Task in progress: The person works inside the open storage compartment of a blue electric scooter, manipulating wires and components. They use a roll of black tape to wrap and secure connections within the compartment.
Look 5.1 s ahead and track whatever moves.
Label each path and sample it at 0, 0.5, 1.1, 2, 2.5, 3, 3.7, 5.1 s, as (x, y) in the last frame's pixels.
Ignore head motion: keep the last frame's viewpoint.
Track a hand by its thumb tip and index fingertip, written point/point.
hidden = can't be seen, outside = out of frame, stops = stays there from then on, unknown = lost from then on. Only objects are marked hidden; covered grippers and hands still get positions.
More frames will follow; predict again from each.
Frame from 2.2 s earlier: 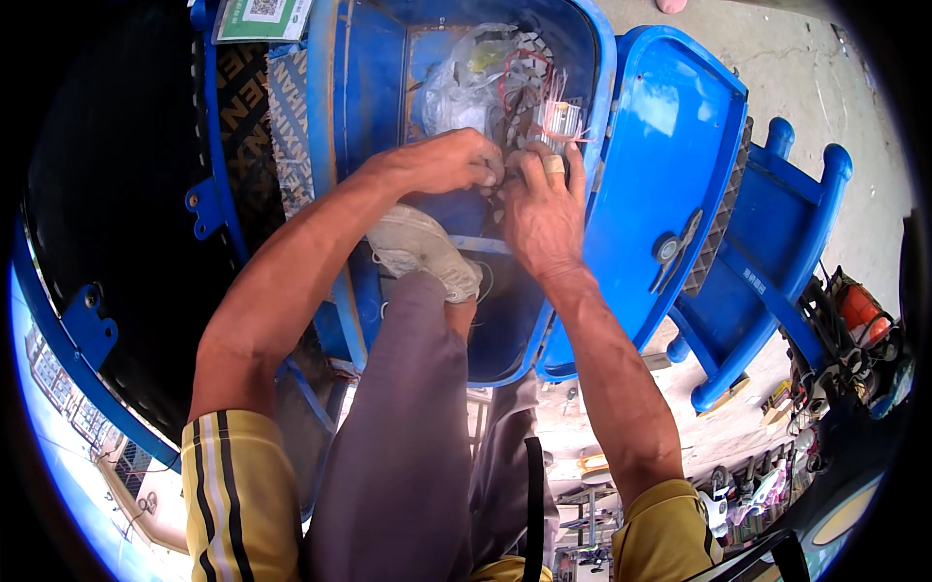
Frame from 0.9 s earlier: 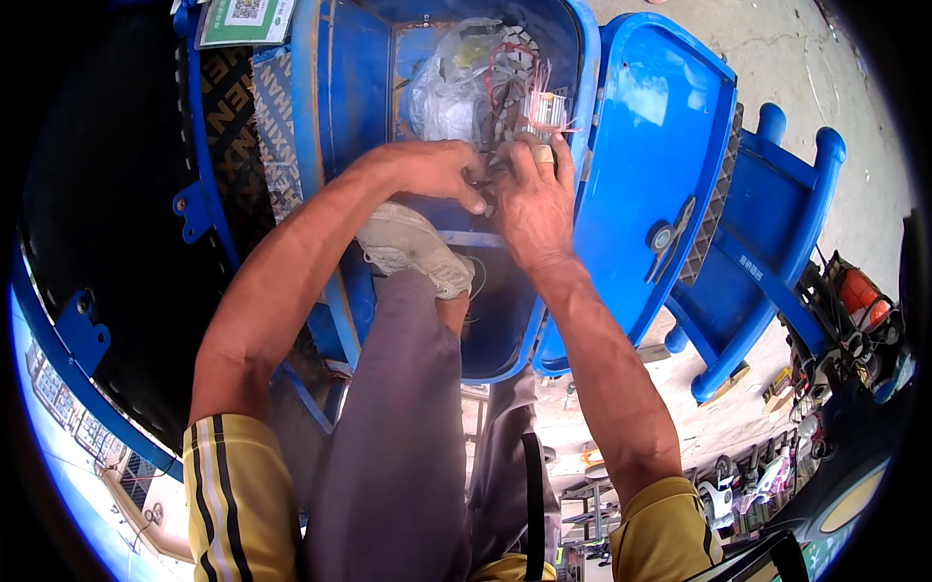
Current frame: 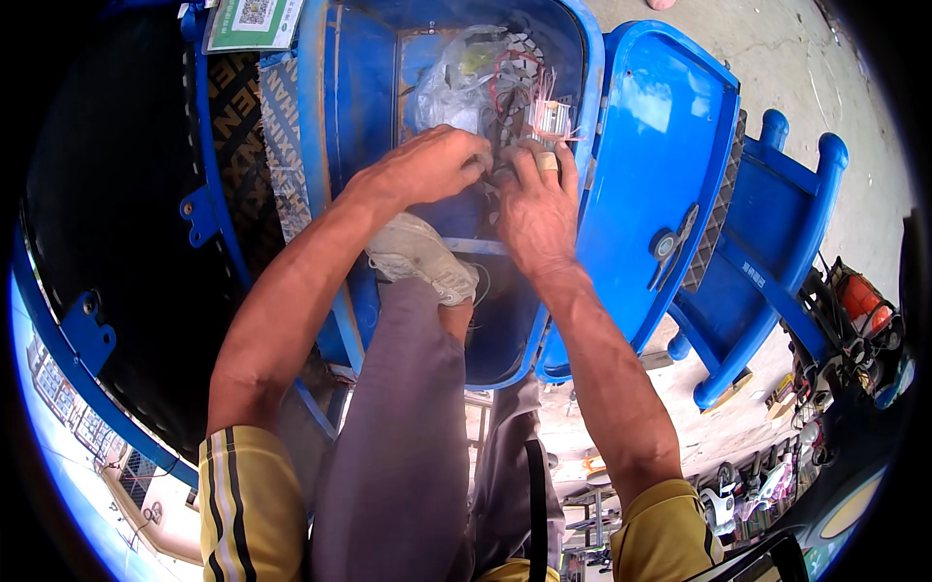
left hand: (479, 171)/(478, 163) (481, 179)/(488, 176) (476, 182)/(483, 180) (473, 208)/(480, 188) (485, 172)/(481, 173) (491, 181)/(495, 174) (479, 191)/(487, 187) (489, 179)/(486, 181)

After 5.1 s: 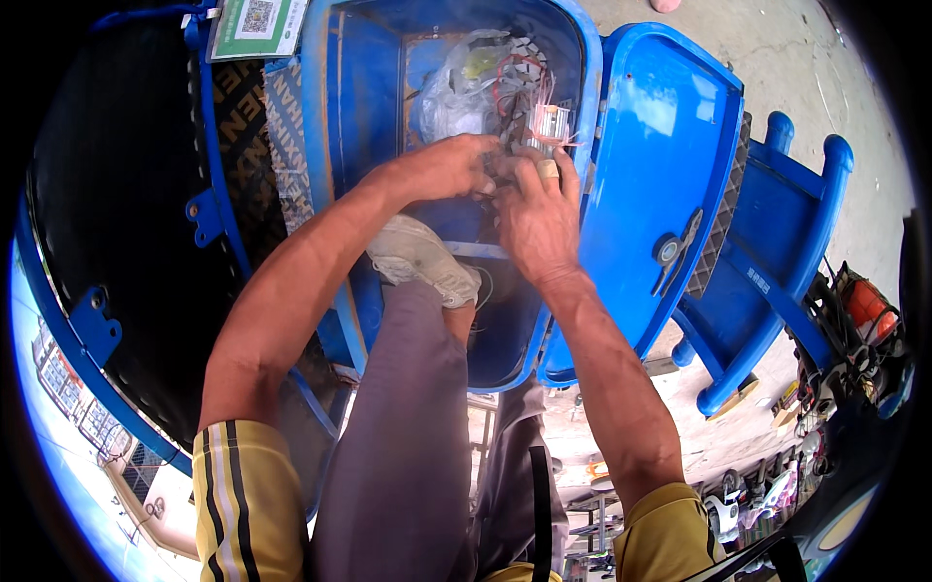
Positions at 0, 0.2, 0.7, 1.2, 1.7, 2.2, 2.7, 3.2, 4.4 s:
roll of black electrical tape: (668, 247) (668, 247) (668, 247) (668, 247) (668, 247) (668, 247) (661, 245) (622, 260) (600, 259)
bunch of thin electrical wires: (498, 175) (498, 179) (493, 189) (497, 185) (495, 187) (494, 203) (494, 204) (504, 214) (504, 214)
left hand: (491, 182)/(489, 183) (483, 190)/(486, 186) (476, 215)/(485, 197) (483, 202)/(490, 187) (481, 194)/(482, 190) (471, 187)/(476, 185) (467, 188)/(474, 176) (595, 274)/(604, 255) (562, 276)/(561, 253)
right hand: (503, 204)/(504, 196) (503, 203)/(506, 195) (502, 198)/(506, 187) (506, 195)/(507, 184) (506, 196)/(506, 189) (634, 259)/(650, 237) (651, 263)/(662, 248) (596, 281)/(617, 268) (578, 282)/(600, 273)

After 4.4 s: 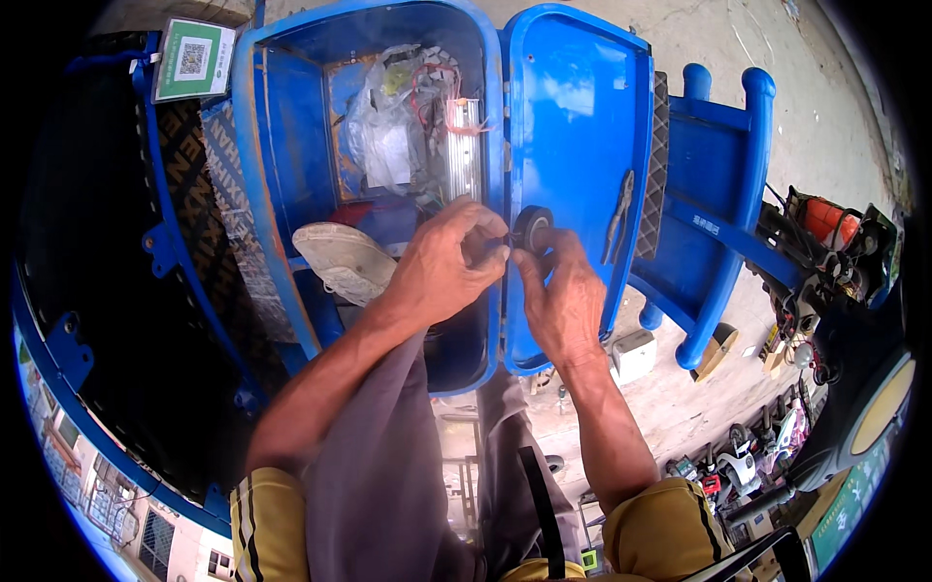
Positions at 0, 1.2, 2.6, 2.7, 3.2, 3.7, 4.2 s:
roll of black electrical tape: (533, 231) (457, 235) (435, 229) (436, 231) (420, 239) (417, 241) (427, 248)
left hand: (500, 256)/(494, 234) (418, 191)/(411, 185) (417, 200)/(423, 199) (420, 202)/(422, 200) (433, 189)/(425, 188) stops
right hand: (518, 259)/(538, 247) (440, 267)/(456, 243) (410, 258)/(427, 228) (409, 258)/(426, 229) (414, 220)/(415, 223) (416, 211)/(416, 223) (430, 226)/(425, 246)

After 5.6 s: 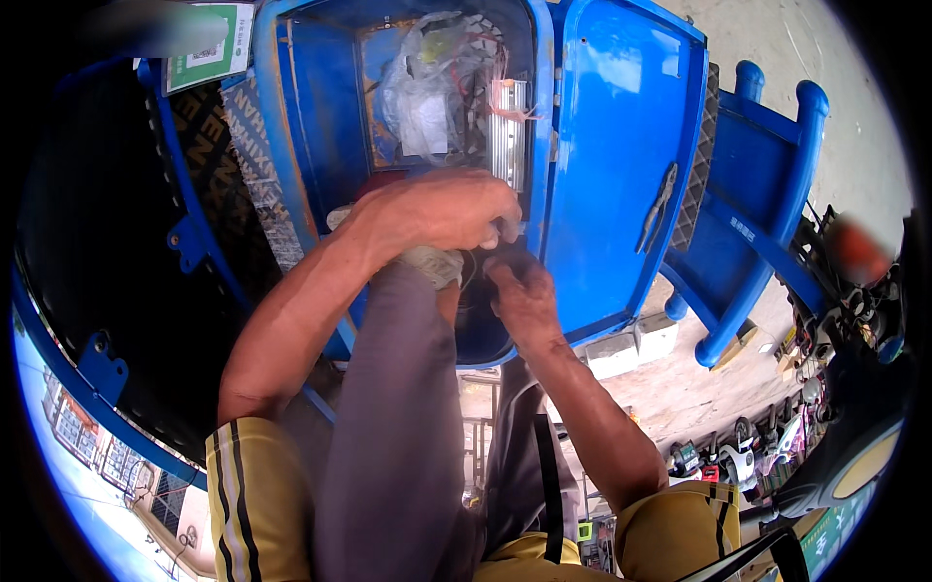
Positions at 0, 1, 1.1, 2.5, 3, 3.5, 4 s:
bunch of thin electrical wires: (502, 237) hidden hidden (458, 187) (459, 195) (461, 184) (474, 170)
left hand: (485, 242)/(500, 230) (481, 264)/(500, 245) (481, 262)/(499, 245) (501, 265)/(504, 263) (505, 312)/(510, 309) (464, 174)/(466, 158) (453, 167)/(451, 165)
right hand: (489, 260)/(487, 265) (500, 247)/(497, 257) (500, 247)/(493, 257) (486, 192)/(466, 178) (485, 180)/(481, 165) (483, 173)/(481, 161) (486, 167)/(484, 150)

